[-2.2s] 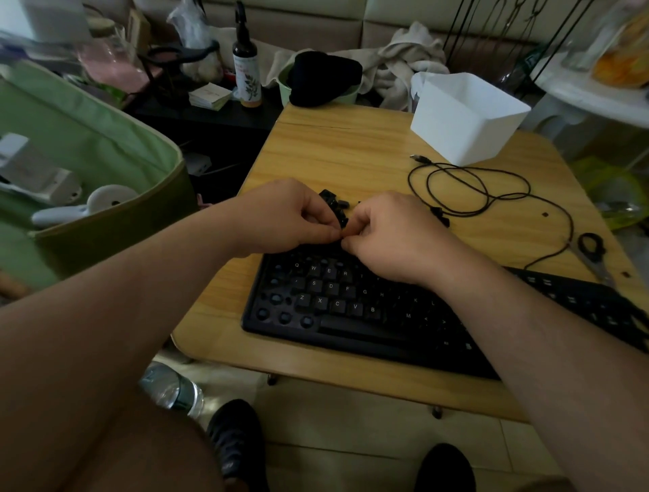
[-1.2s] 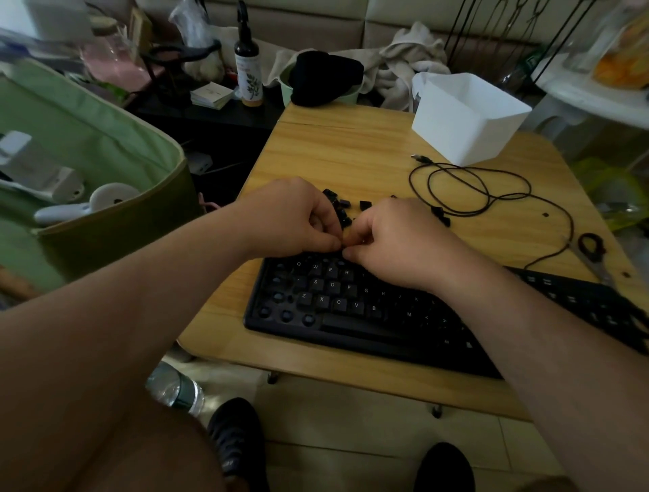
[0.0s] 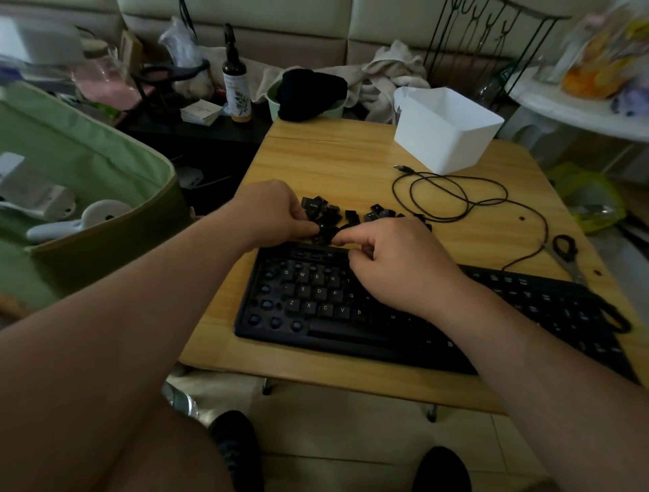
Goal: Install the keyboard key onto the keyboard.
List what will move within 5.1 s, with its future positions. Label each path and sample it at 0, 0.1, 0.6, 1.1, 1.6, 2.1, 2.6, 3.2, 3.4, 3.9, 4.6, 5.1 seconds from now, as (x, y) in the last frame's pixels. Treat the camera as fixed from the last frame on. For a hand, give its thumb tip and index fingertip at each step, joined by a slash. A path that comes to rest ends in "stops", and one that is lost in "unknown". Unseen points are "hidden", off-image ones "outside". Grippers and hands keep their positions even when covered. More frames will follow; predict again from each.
long black Shift keycap: (320, 237) (320, 237) (357, 212) (364, 220) (350, 232) (340, 253) (353, 252) (345, 241) (334, 248) (274, 288) (263, 301) (262, 303)
left hand: (320, 229)/(304, 230) (323, 230)/(306, 232) (357, 198)/(350, 218) (354, 206)/(363, 229) (341, 224)/(345, 239) (314, 240)/(319, 237) (349, 262)/(359, 243) (322, 234)/(338, 236) (311, 241)/(327, 245) (256, 272)/(256, 274) (262, 293)/(252, 293) (259, 297)/(247, 295)
right hand: (356, 247)/(328, 237) (358, 245)/(330, 234) (356, 231)/(352, 184) (359, 236)/(365, 200) (347, 243)/(347, 237) (366, 263)/(357, 253) (360, 247)/(360, 245) (365, 244)/(357, 219) (343, 259)/(337, 239) (275, 296)/(281, 282) (266, 305)/(271, 297) (274, 303)/(274, 312)

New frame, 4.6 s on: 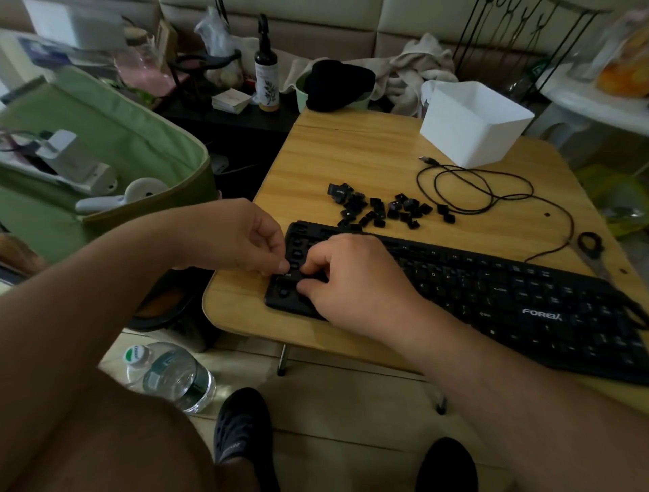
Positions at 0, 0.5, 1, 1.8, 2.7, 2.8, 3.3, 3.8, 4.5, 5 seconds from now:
black Windows keycap: hidden hidden hidden (368, 198) (391, 216) (386, 220) (336, 250) (303, 292) stops
left hand: (292, 268)/(283, 267) (288, 272)/(278, 269) (339, 208)/(331, 208) (366, 194)/(365, 185) (382, 220)/(389, 209) (379, 220)/(381, 213) (330, 253)/(336, 252) (304, 277)/(302, 248) (302, 287)/(301, 248) (306, 290)/(302, 245)
right hand: (296, 279)/(300, 272) (303, 278)/(302, 287) (309, 266)/(298, 266) (407, 215)/(394, 205) (381, 234)/(392, 208) (378, 236)/(388, 213) (335, 256)/(348, 254) (297, 291)/(306, 285) (296, 291)/(307, 298) (287, 311)/(310, 301)

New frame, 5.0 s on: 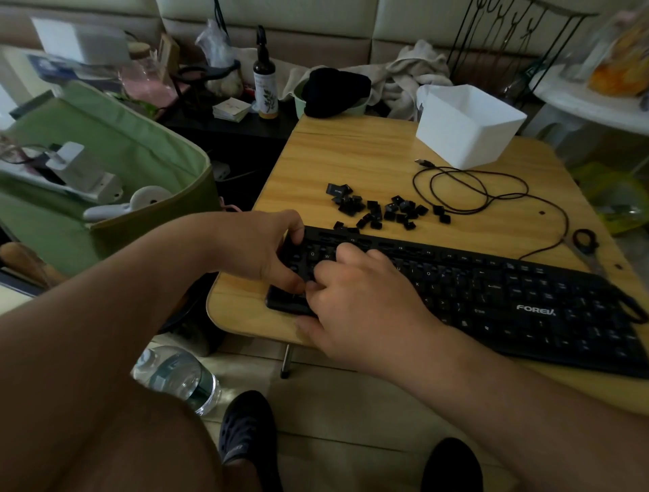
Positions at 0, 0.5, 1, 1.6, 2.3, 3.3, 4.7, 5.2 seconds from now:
black Windows keycap: (303, 291) (301, 291) (295, 292) (310, 264) (299, 295) (301, 295) stops
small black keycap: hidden hidden hidden hidden hidden hidden (363, 228) (395, 193)
left hand: (306, 290)/(301, 247) (298, 273)/(297, 239) (288, 295)/(295, 253) (309, 259)/(310, 272) (294, 283)/(284, 265) (295, 283)/(279, 262) (366, 226)/(359, 218) (393, 187)/(397, 180)
right hand: (287, 311)/(309, 301) (300, 290)/(299, 277) (293, 291)/(301, 290) (304, 270)/(307, 262) (293, 294)/(295, 281) (310, 300)/(310, 297) (404, 221)/(388, 218) (391, 207)/(396, 181)

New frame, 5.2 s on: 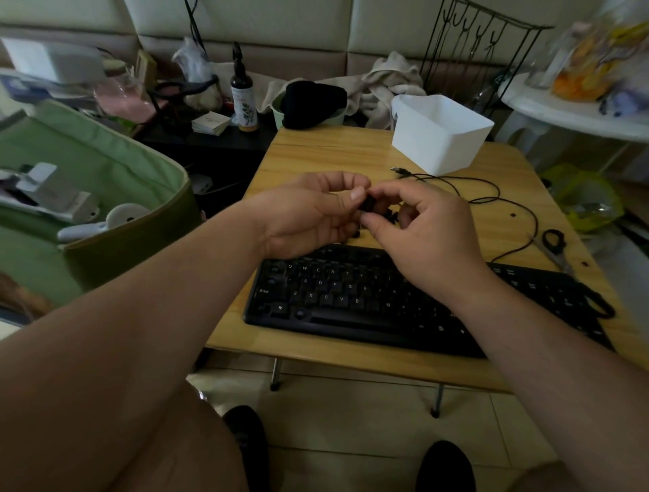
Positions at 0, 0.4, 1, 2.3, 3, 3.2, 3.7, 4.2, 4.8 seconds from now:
small black keycap: (367, 203) (352, 221) (309, 235) (275, 244) (277, 248) (278, 250) (288, 248) hidden hidden
left hand: (364, 197)/(367, 191) (343, 227)/(349, 225) (299, 240)/(303, 237) (271, 253)/(270, 247) (274, 259)/(281, 245) (272, 261)/(282, 246) (307, 210)/(310, 210) (318, 209)/(326, 206) (330, 218)/(336, 211)
right hand: (363, 217)/(366, 191) (349, 236)/(351, 207) (309, 246)/(307, 223) (271, 252)/(272, 254) (276, 252)/(272, 251) (276, 254)/(274, 249) (341, 218)/(337, 216) (349, 237)/(328, 234) (355, 225)/(342, 224)

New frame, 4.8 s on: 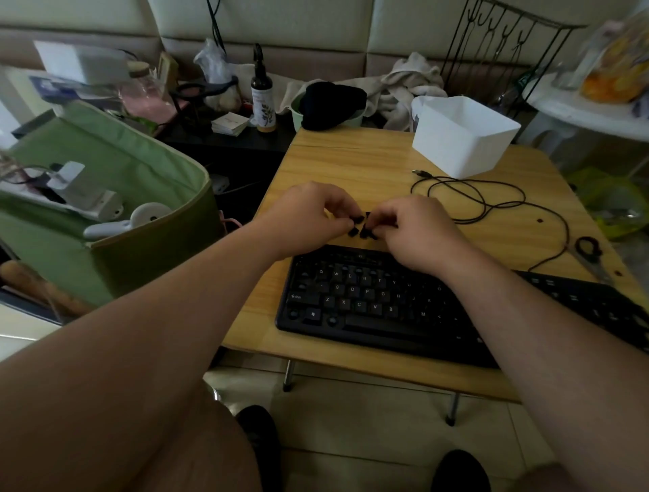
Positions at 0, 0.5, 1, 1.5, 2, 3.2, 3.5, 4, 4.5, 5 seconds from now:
small black keycap: (369, 231) (381, 217) (382, 219) (373, 209) (355, 242) (345, 257) (346, 257) (344, 260) (343, 259) (339, 259)
left hand: (352, 221)/(359, 214) (381, 234)/(379, 210) (379, 229)/(392, 208) (363, 208)/(357, 192) (352, 243)/(355, 223) (344, 259)/(340, 256) (344, 258)/(341, 256) (343, 261)/(341, 258) (333, 258)/(343, 254) (335, 258)/(342, 254)
right hand: (377, 229)/(364, 227) (384, 221)/(383, 210) (385, 225)/(374, 207) (371, 217)/(370, 202) (351, 252)/(348, 237) (343, 267)/(349, 265) (344, 265)/(351, 267) (343, 262)/(349, 267) (340, 263)/(342, 261) (334, 267)/(337, 263)

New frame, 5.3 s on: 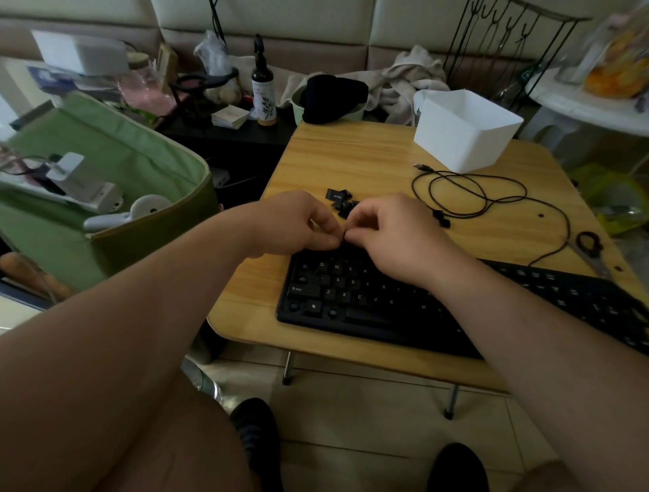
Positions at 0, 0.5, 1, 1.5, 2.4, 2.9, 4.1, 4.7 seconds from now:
small black keycap: (344, 233) (351, 228) (348, 251) (346, 251) hidden hidden hidden hidden
small black keycap: hidden hidden hidden hidden hidden (382, 215) (376, 231) (366, 201)
left hand: (339, 243)/(344, 241) (350, 223)/(343, 240) (341, 240)/(336, 243) (344, 251)/(342, 250) (355, 215)/(351, 218) (370, 212)/(371, 218) (362, 239)/(375, 230) (355, 198)/(359, 206)
right hand: (345, 233)/(346, 233) (345, 237)/(351, 227) (344, 260)/(348, 252) (345, 262)/(351, 258) (391, 221)/(388, 225) (386, 220)/(380, 212) (381, 233)/(367, 214) (369, 204)/(360, 190)

